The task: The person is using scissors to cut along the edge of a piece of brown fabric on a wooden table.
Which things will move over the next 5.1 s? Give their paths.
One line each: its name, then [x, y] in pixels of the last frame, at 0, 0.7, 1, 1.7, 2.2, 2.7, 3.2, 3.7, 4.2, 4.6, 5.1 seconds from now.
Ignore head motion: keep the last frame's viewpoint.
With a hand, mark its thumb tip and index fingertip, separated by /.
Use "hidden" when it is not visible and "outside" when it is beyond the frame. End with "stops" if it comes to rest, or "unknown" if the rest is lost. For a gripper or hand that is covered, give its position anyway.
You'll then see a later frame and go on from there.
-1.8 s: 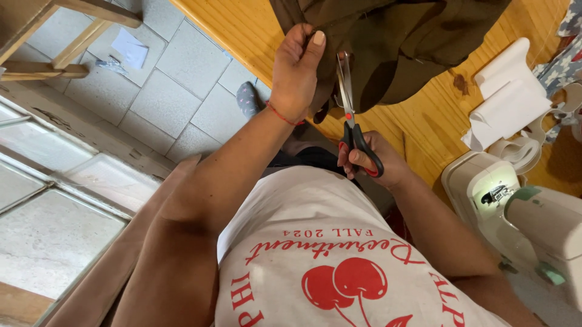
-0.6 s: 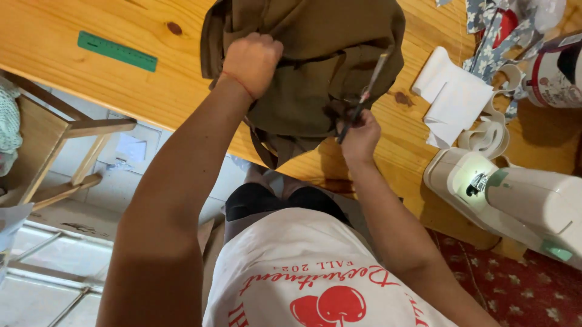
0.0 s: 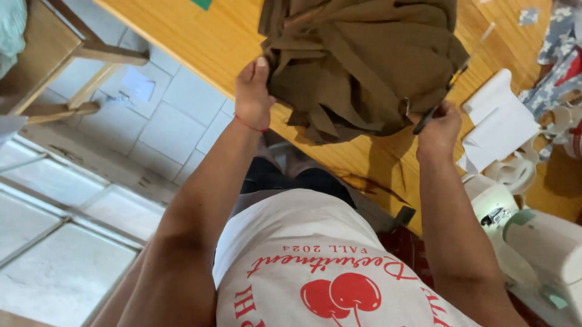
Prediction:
brown fabric: [362, 65] [359, 71] [361, 71] [356, 67] [352, 67] [350, 69] [353, 71] stops
black and red scissors: [446, 89] [379, 139] [373, 141] [359, 134] [332, 119] [328, 117] [331, 116] [334, 118] [335, 124] [330, 121] [325, 118]
left hand: [260, 58]/[270, 61] [291, 93]/[293, 89] [306, 100]/[301, 90] [298, 105]/[290, 107] [300, 106]/[286, 103] [302, 105]/[287, 101] [305, 105]/[288, 102] [306, 108]/[291, 98] [300, 101]/[285, 103] [299, 101]/[282, 98] [300, 102]/[281, 96]
right hand: [415, 108]/[433, 102] [391, 177]/[372, 167] [394, 170]/[393, 175] [382, 157]/[384, 166] [350, 148]/[350, 153] [343, 147]/[347, 150] [343, 146]/[349, 151] [344, 149]/[354, 151] [346, 156]/[356, 155] [347, 152]/[349, 154] [342, 146]/[347, 150]

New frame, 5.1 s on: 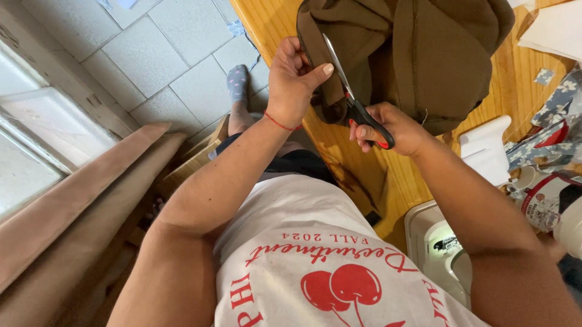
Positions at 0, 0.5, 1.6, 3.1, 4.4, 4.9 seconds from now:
left hand: [331, 66]/[315, 50] [334, 69]/[318, 53] [320, 50]/[308, 60] [322, 54]/[313, 58] [321, 55]/[307, 62] [321, 56]/[307, 62]

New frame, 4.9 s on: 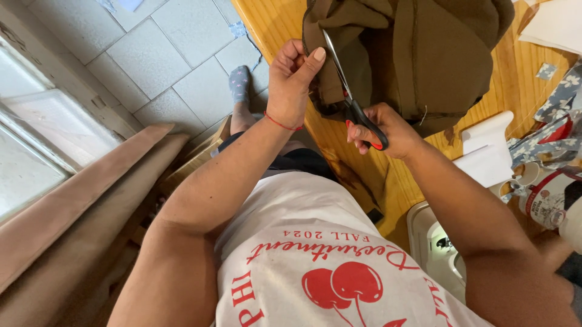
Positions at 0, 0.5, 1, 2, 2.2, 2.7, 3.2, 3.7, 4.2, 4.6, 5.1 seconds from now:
brown fabric: [406, 56] [407, 57] [407, 58] [406, 57] [408, 50] [408, 39] [392, 40] [415, 12] [392, 26] [392, 36] [395, 38]
black and red scissors: [346, 94] [348, 96] [346, 92] [346, 92] [350, 101] [437, 104] [487, 85] [463, 39] outside outside outside
left hand: [320, 52]/[307, 59] [324, 53]/[317, 56] [327, 59]/[318, 58] [328, 60]/[316, 58] [323, 60]/[316, 58] outside outside/[319, 14] [312, 50]/[325, 57] [303, 43]/[304, 46] [326, 13]/[310, 16] outside
right hand: [348, 130]/[352, 139] [354, 135]/[351, 142] [356, 130]/[347, 137] [347, 128]/[350, 138] [355, 141]/[351, 143] [409, 135]/[396, 132] [447, 91]/[461, 98] [490, 25]/[524, 23] outside [384, 1]/outside [385, 6]/outside

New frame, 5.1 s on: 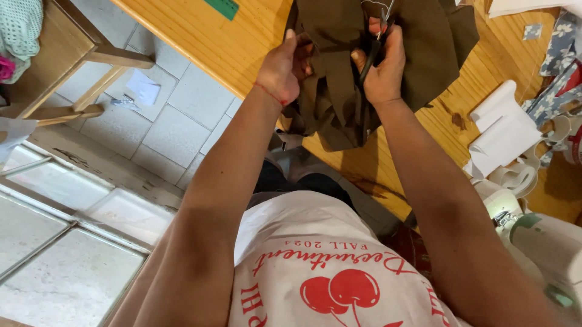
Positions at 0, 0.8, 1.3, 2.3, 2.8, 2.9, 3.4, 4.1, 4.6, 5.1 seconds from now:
brown fabric: [373, 64] [373, 60] [377, 60] [375, 59] [376, 57] [375, 55] [376, 57] [383, 79] [378, 88] [381, 90]
black and red scissors: [382, 27] [362, 13] [366, 6] [344, 9] [344, 2] [344, 1] [378, 16] [360, 146] [354, 168] [342, 166]
left hand: [288, 27]/[311, 39] [276, 16]/[287, 2] [315, 18]/[318, 15] [284, 4]/[288, 1] outside unknown
right hand: [354, 45]/[372, 30] [345, 31]/[368, 20] [340, 26]/[370, 14] outside unknown

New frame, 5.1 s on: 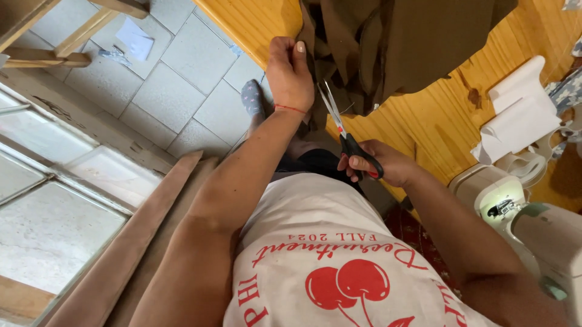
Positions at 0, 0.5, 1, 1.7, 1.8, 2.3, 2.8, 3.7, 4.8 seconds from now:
brown fabric: [396, 44] [394, 45] [392, 44] [397, 46] [397, 43] [400, 23] [398, 15] outside outside
black and red scissors: [341, 130] [333, 120] [348, 131] [333, 105] [331, 104] [333, 102] [332, 97] [333, 98] [333, 102]
left hand: [297, 44]/[295, 51] [289, 48]/[291, 57] [292, 49]/[293, 59] [310, 55]/[298, 59] [314, 66]/[300, 66] [317, 75]/[304, 76] [318, 76]/[304, 68] [318, 77]/[309, 57] [315, 84]/[300, 50]
right hand: [351, 160]/[342, 171] [338, 153]/[333, 160] [365, 162]/[353, 174] [339, 140]/[333, 147] [337, 139]/[332, 146] [335, 135]/[332, 139] [331, 133]/[331, 136] [331, 134]/[330, 137] [327, 137]/[327, 142]

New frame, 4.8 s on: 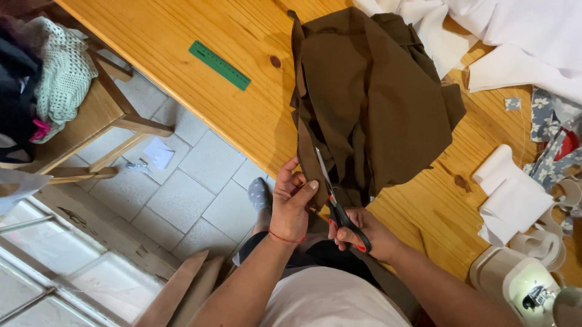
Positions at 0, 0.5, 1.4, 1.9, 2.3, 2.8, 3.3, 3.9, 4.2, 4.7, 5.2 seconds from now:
brown fabric: [371, 104] [373, 126] [374, 119] stops
black and red scissors: [332, 198] [331, 195] [332, 191] [334, 194] [333, 186] [337, 191] [339, 194] [338, 197] [337, 189] stops
left hand: [314, 184]/[299, 158] [315, 181]/[299, 154] [316, 173]/[306, 149] [321, 163]/[308, 144] [322, 166]/[304, 144] [329, 169]/[310, 146] [334, 172]/[316, 148] [328, 166]/[316, 147] [329, 167]/[317, 146] [329, 167]/[316, 144] [328, 157]/[318, 138]

